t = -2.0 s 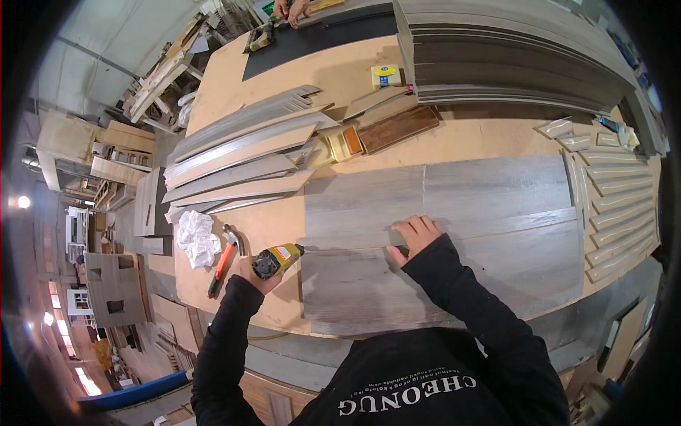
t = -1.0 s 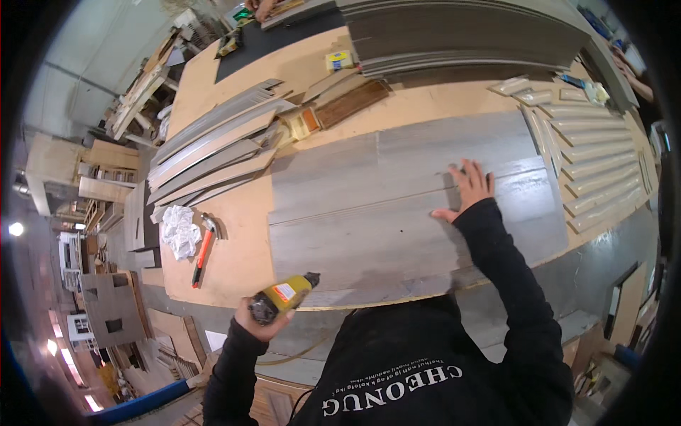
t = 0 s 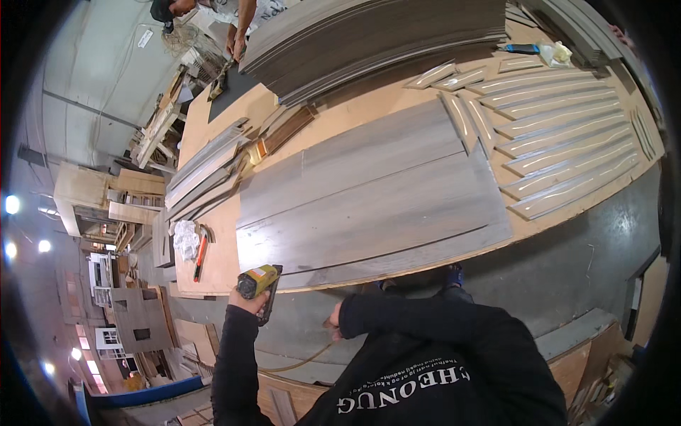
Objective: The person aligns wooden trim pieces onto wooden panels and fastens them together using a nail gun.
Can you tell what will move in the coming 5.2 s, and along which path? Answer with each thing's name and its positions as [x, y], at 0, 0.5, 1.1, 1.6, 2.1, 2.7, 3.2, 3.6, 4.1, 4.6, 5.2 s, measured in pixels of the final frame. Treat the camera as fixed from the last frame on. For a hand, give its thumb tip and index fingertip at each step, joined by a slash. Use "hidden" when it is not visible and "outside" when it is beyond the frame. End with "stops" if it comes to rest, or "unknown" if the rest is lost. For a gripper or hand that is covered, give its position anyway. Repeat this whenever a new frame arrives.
yellow pneumatic nail gun: [261, 282] [286, 329] [299, 305] [291, 282] [313, 277] [338, 270] [386, 254] [396, 250] [446, 229] [454, 218] [443, 175]
left hand: [268, 294]/[262, 286] [298, 341]/[289, 328] [310, 314]/[305, 309] [299, 291]/[293, 287] [322, 290]/[313, 285] [345, 284]/[335, 275] [392, 273]/[377, 263] [403, 269]/[386, 257] [450, 248]/[436, 237] [456, 239]/[445, 227] [448, 195]/[436, 181]
right hand: [338, 331]/[337, 315] [345, 289]/[336, 255] [481, 218]/[491, 210] [491, 220]/[494, 214] [485, 222]/[488, 224] [484, 225]/[487, 225] [479, 224]/[482, 222] [477, 225]/[477, 224] [474, 223]/[473, 226] [473, 224]/[474, 225] [459, 192]/[460, 189]

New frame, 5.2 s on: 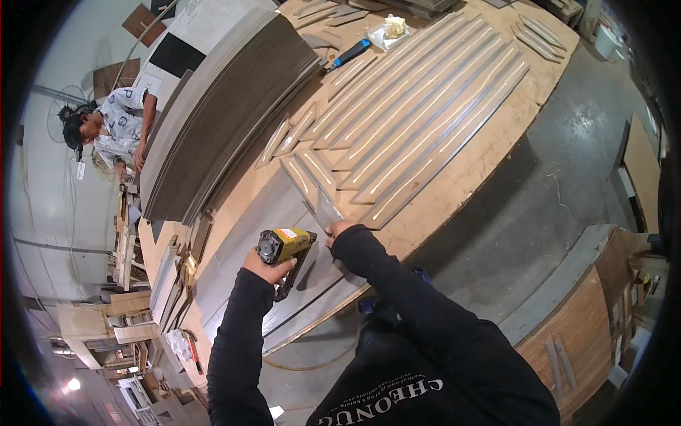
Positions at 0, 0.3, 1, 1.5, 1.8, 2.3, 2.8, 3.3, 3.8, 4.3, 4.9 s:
yellow pneumatic nail gun: [287, 247] [292, 242] [272, 216] [272, 213] [272, 213] [203, 274] [200, 305] [198, 323] [200, 321] [224, 271] [229, 272]
left hand: [294, 264]/[288, 253] [298, 258]/[291, 248] [278, 228]/[272, 223] [277, 225]/[273, 219] [277, 224]/[273, 219] [226, 287]/[221, 268] [236, 332]/[212, 317] [195, 342]/[199, 320] [216, 329]/[213, 319] [234, 283]/[233, 280] [238, 284]/[235, 280]
right hand: [328, 241]/[333, 234] [327, 242]/[335, 239] [329, 244]/[335, 240] [330, 244]/[336, 238] [329, 243]/[336, 238] [284, 287]/[280, 265] [240, 323]/[240, 313] [232, 342]/[235, 335] [244, 344]/[240, 330] [273, 242]/[280, 236] [272, 242]/[278, 235]

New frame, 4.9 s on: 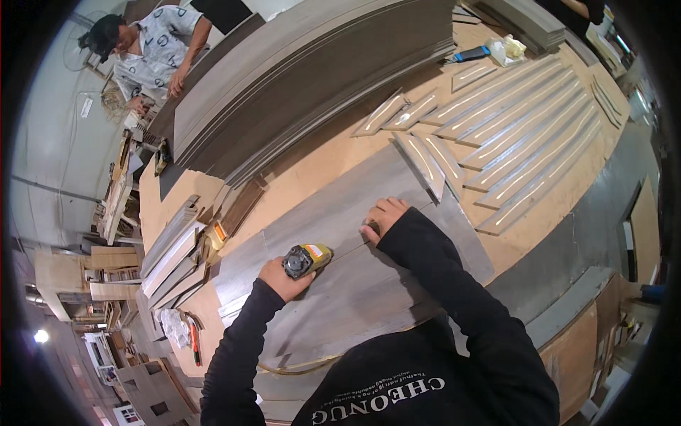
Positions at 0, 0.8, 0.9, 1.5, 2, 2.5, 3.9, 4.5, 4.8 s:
yellow pneumatic nail gun: [308, 260] [267, 285] [262, 290] [233, 307] [240, 304] [211, 329] [199, 336] stops
gray wooden panel with trim frame: [343, 279] [343, 279] [343, 279] [343, 279] [343, 279] [343, 279] [334, 289] [358, 291] [344, 271]
left hand: [309, 276]/[298, 268] [273, 298]/[266, 298] [267, 302]/[262, 302] [240, 315]/[237, 313] [243, 314]/[238, 312] [233, 322]/[226, 325] [193, 347]/[199, 340] [207, 347]/[217, 338] [207, 331]/[217, 317]
right hand: [370, 228]/[376, 222] [371, 228]/[377, 221] [372, 228]/[378, 221] [374, 226]/[381, 219] [382, 226]/[385, 220] [454, 222]/[463, 203] [459, 190]/[457, 196] [471, 220]/[454, 214] [475, 229]/[459, 196]

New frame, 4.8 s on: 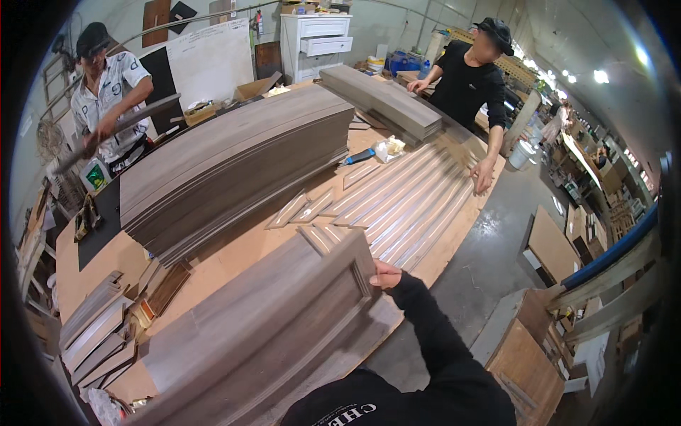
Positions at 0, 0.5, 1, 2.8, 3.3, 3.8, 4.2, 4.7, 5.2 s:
gray wooden panel with trim frame: [271, 341] [259, 357] [256, 380] outside hidden hidden hidden hidden hidden
plain gray wooden panel: [229, 133] [229, 133] [229, 133] [229, 133] [229, 133] [229, 133] [241, 128] [250, 160] [272, 356]
left hand: [147, 411]/[154, 397] [140, 418]/[142, 401] outside outside outside [209, 397]/[208, 399] [195, 197]/[180, 176] [146, 269]/[141, 262] [168, 395]/[164, 394]
right hand: [373, 279]/[356, 262] [363, 266]/[356, 261] [386, 239]/[378, 240] outside [316, 416]/[324, 411] [355, 410]/[364, 406] [362, 363]/[372, 362] [318, 284]/[308, 277] [336, 350]/[324, 358]

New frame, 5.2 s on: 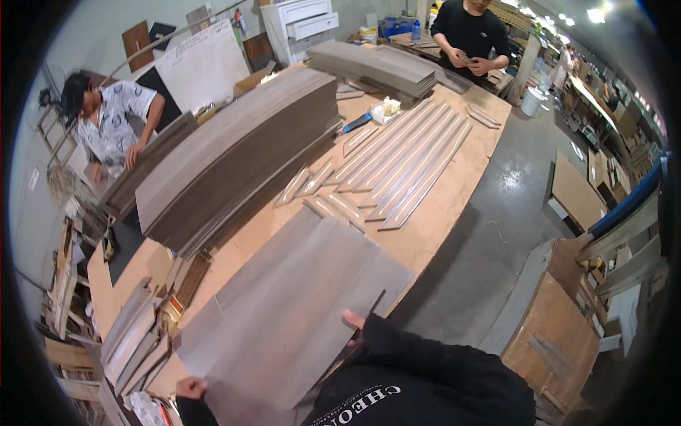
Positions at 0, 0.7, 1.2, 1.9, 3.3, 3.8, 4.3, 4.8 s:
plain gray wooden panel: [293, 330] [312, 325] stops
long mitered gray trim strip: [432, 178] [432, 178] [432, 178] [448, 168] [280, 328] [344, 330] [344, 334] [343, 336]
left hand: [201, 382]/[199, 382] [296, 399]/[266, 373] [373, 252]/[369, 237] [411, 236]/[395, 229] [254, 390]/[234, 373] [289, 396]/[274, 377] stops
right hand: [350, 316]/[342, 326] [382, 310]/[384, 269] [409, 265]/[409, 253] [437, 221]/[427, 223] [359, 290]/[374, 267] [399, 284]/[398, 267] [399, 288]/[398, 280] [398, 286]/[398, 281]

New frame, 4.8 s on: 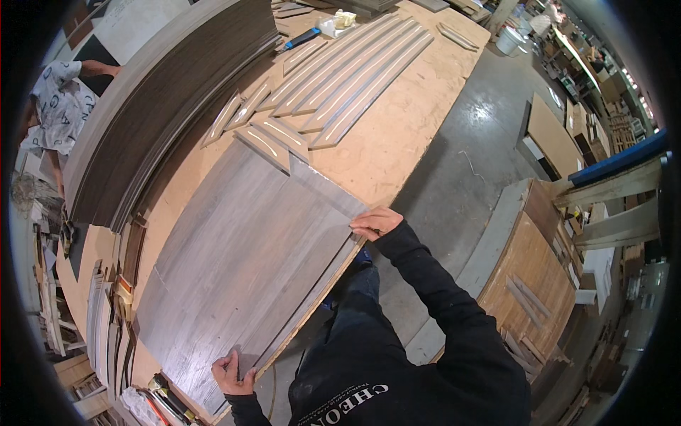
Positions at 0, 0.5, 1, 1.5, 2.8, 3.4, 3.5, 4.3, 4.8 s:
short mitered gray trim strip: [263, 148] [263, 148] [263, 148] [265, 158] [296, 210] [321, 216] [325, 216] [309, 257] [321, 245]
left hand: [254, 374]/[233, 354] [245, 357]/[214, 334] [255, 176]/[239, 158] [226, 178]/[230, 144] [266, 223]/[258, 179] [279, 227]/[296, 200] [284, 225]/[303, 201] [302, 284]/[287, 249] [311, 282]/[297, 255]
right hand: [356, 231]/[355, 224] [347, 214]/[347, 195] [302, 174]/[305, 161] [293, 182]/[298, 163] [300, 219]/[280, 205] [355, 243]/[352, 221] [353, 242]/[351, 223] [331, 227]/[334, 225] [344, 228]/[344, 226]

